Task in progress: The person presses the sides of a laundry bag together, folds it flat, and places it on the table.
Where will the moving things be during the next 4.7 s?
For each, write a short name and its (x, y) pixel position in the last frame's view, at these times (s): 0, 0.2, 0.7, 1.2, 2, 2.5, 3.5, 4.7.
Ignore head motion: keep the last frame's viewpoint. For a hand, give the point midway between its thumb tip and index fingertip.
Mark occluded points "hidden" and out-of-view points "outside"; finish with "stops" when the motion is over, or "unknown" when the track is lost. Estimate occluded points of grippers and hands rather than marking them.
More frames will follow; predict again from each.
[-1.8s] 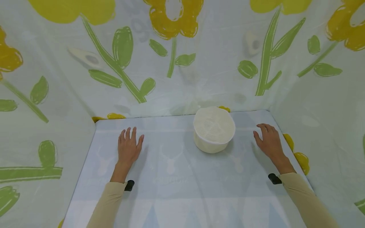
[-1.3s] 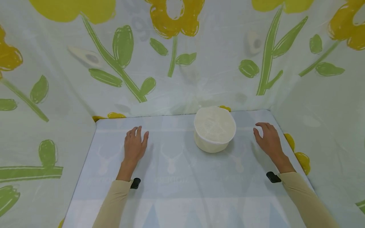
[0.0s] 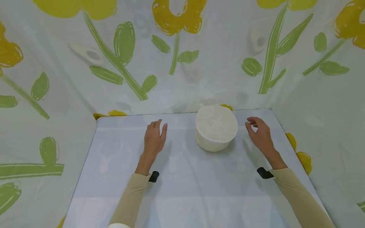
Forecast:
round white mesh laundry bag: (216, 127) (216, 127) (216, 127) (216, 127) (215, 127) (214, 128) (208, 129) (194, 137)
left hand: (163, 123) (167, 122) (176, 121) (184, 121) (194, 122) (195, 123) (188, 125) (173, 133)
right hand: (247, 122) (245, 121) (242, 119) (237, 119) (234, 120) (232, 121) (227, 123) (213, 130)

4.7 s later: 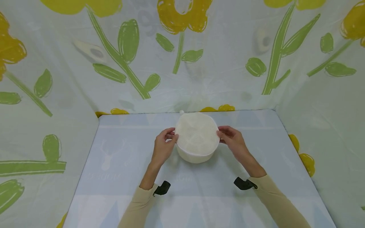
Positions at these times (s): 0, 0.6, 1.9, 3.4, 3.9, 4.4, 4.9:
round white mesh laundry bag: (197, 137) (192, 142) (190, 147) (189, 151) stops
left hand: (176, 132) (171, 137) (169, 142) (170, 148) (170, 149) (175, 150) (179, 153)
right hand: (216, 130) (212, 135) (209, 140) (206, 145) (206, 146) (203, 147) (199, 151)

